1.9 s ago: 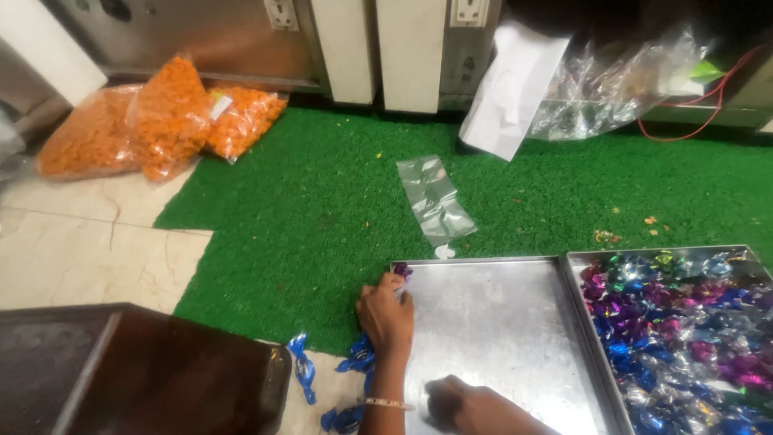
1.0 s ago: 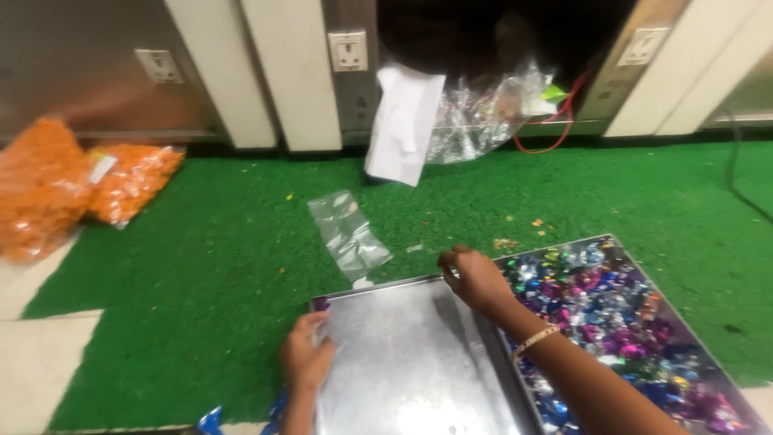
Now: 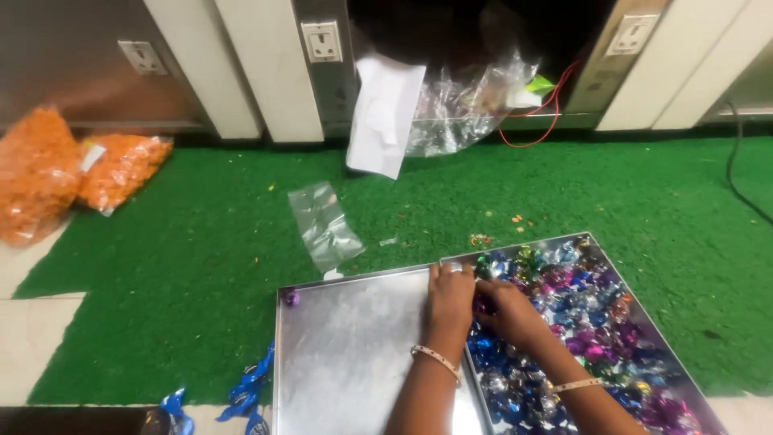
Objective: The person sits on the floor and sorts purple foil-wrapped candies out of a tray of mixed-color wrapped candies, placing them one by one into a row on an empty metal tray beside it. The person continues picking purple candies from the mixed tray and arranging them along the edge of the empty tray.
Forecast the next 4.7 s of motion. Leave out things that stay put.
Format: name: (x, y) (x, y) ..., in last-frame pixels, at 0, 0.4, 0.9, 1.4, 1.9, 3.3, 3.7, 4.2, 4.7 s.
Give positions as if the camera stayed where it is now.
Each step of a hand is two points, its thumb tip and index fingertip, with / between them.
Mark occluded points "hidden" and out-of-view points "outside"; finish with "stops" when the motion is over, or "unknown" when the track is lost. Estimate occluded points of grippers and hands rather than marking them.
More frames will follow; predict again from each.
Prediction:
purple foil-wrapped candy: hidden hidden (483, 291) (343, 303) (308, 312) (302, 291) stops
left hand: (464, 283)/(463, 274) (455, 283)/(451, 252) (478, 305)/(479, 269) (356, 309)/(345, 297) (312, 311)/(304, 306) (311, 317)/(282, 301) (336, 318)/(319, 291) (336, 331)/(337, 312) (436, 298)/(442, 286)
right hand: (476, 314)/(472, 296) (487, 303)/(482, 281) (492, 283)/(490, 273) (388, 336)/(386, 324) (356, 369)/(345, 352) (350, 375)/(344, 354) (350, 377)/(342, 353) (347, 376)/(340, 354) (464, 305)/(459, 294)

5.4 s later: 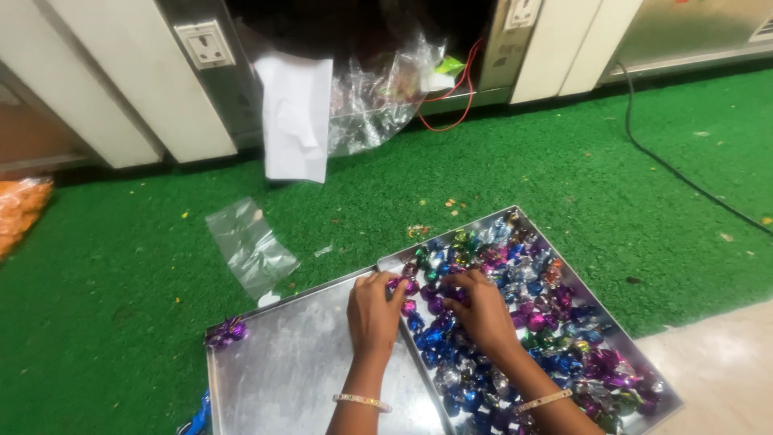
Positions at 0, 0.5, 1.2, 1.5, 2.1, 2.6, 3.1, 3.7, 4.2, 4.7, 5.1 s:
magenta foil-wrapped candy: (405, 286) (349, 292) (254, 340) (250, 332) (253, 334) (256, 333) (298, 342) (325, 335) (348, 330) stops
purple foil-wrapped candy: hidden hidden hidden hidden hidden hidden (433, 302) (278, 336) (242, 340) (246, 330) (250, 330)
left hand: (407, 285)/(398, 283) (352, 288)/(343, 287) (260, 344)/(254, 330) (253, 334)/(250, 328) (250, 347)/(244, 320) (263, 358)/(229, 325) (309, 349)/(293, 335) (289, 390)/(277, 367) (249, 387)/(216, 351) (247, 382)/(221, 349) (247, 392)/(225, 352)
right hand: (444, 304)/(442, 282) (423, 306)/(422, 286) (421, 311)/(415, 297) (421, 311)/(415, 298) (419, 310)/(414, 300) (423, 300)/(424, 289) (446, 284)/(442, 281) (281, 338)/(282, 327) (247, 355)/(254, 332) (241, 341)/(256, 329) (257, 350)/(263, 321)

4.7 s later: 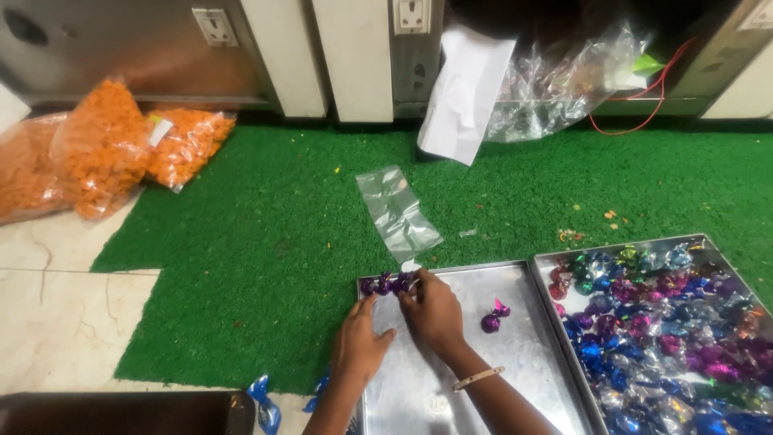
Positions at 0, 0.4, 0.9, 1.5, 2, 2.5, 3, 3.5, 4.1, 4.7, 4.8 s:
purple foil-wrapped candy: hidden hidden hidden hidden (536, 285) (460, 297) (445, 283) (421, 276) stops
left hand: (394, 332)/(373, 295) (392, 341)/(377, 299) (533, 336)/(537, 323) (598, 314)/(613, 296) (471, 313)/(475, 309) (448, 306)/(423, 270) (441, 311)/(421, 282) (444, 322)/(410, 286) stops
right hand: (401, 294)/(413, 287) (411, 307)/(419, 282) (586, 278)/(585, 267) (603, 324)/(601, 308) (554, 284)/(546, 270) (466, 306)/(459, 288) (446, 288)/(448, 284) (428, 286)/(437, 271) (421, 290)/(435, 273) stops

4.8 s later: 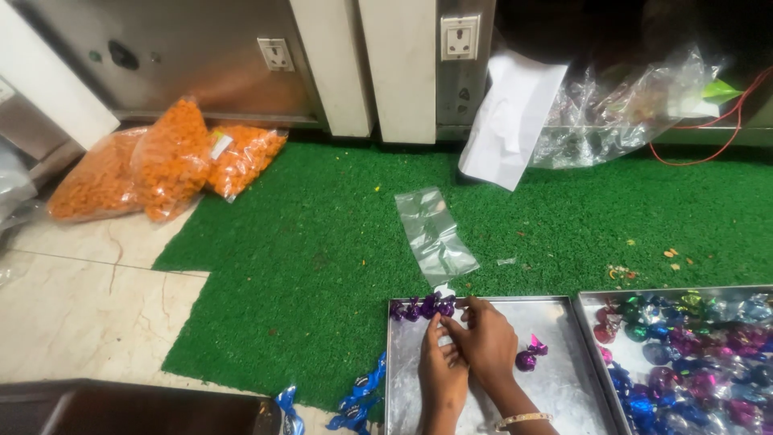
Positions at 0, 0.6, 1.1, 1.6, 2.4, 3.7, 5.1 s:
purple foil-wrapped candy: hidden hidden hidden hidden hidden (472, 342) (457, 308)
left hand: (466, 352)/(435, 315) (462, 373)/(437, 322) (536, 366)/(523, 322) (638, 383)/(665, 374) (646, 369)/(647, 363) (456, 375)/(411, 328) (442, 371)/(407, 331)
right hand: (443, 320)/(460, 307) (457, 343)/(464, 338) (543, 331)/(540, 326) (727, 365)/(716, 356) (679, 382)/(678, 354) (483, 340)/(477, 312) (458, 379)/(458, 347)

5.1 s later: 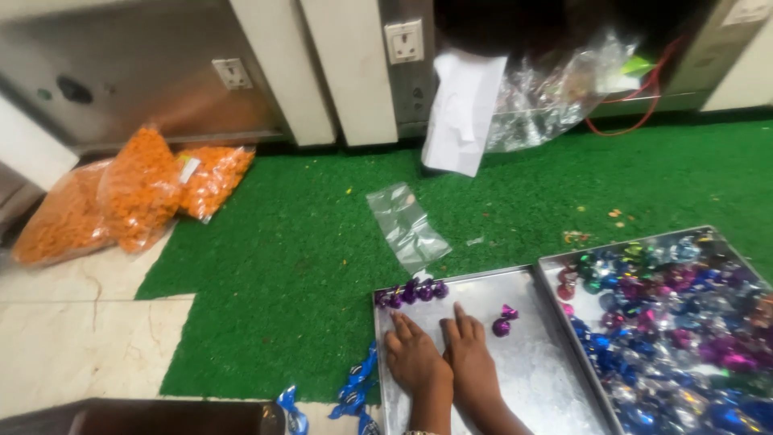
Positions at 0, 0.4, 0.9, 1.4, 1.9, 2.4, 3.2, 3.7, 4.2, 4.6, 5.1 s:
magenta foil-wrapped candy: (502, 324) (502, 324) (502, 324) (502, 324) (502, 324) (502, 324) (502, 324) (502, 324) (502, 324) (502, 324) (494, 354)
purple foil-wrapped candy: hidden hidden hidden hidden hidden hidden (524, 331) (505, 330) (501, 324) (483, 309) (506, 341)
left hand: (435, 349)/(398, 318) (441, 358)/(440, 347) (605, 347)/(589, 355) (719, 360)/(724, 346) (709, 339)/(716, 324) (713, 335)/(717, 328) (514, 340)/(505, 312) (495, 393)/(463, 327) (501, 390)/(490, 372) (500, 394)/(476, 333) (501, 369)/(483, 346)
right hand: (450, 352)/(446, 323) (480, 351)/(477, 347) (656, 307)/(652, 298) (769, 335)/(758, 330) (762, 346)/(748, 321) (728, 345)/(726, 332) (537, 332)/(528, 324) (503, 338)/(506, 325) (499, 334)/(502, 313) (494, 314)/(486, 296) (513, 357)/(510, 337)

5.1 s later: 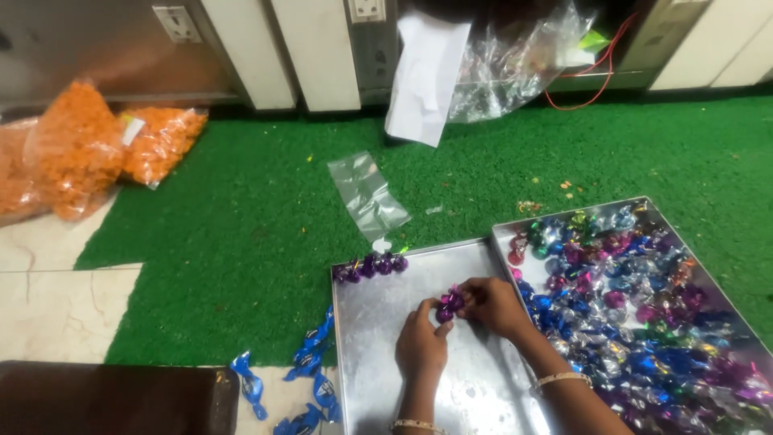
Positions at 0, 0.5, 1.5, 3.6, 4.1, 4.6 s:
magenta foil-wrapped candy: (444, 312) (427, 336) (418, 347) stops
purple foil-wrapped candy: (457, 300) (444, 334) (434, 345) stops
purple foil-wrapped candy: hidden hidden hidden (436, 286) (424, 261) (426, 257)
left hand: (450, 325)/(435, 304) (431, 355)/(428, 327) (587, 305)/(583, 279) (521, 378)/(490, 361) (505, 381)/(485, 365) (517, 305)/(503, 289)
right hand: (463, 314)/(461, 296) (445, 349)/(448, 330) (618, 297)/(608, 277) (446, 284)/(432, 263) (423, 275)/(426, 262) (459, 239)/(466, 224)

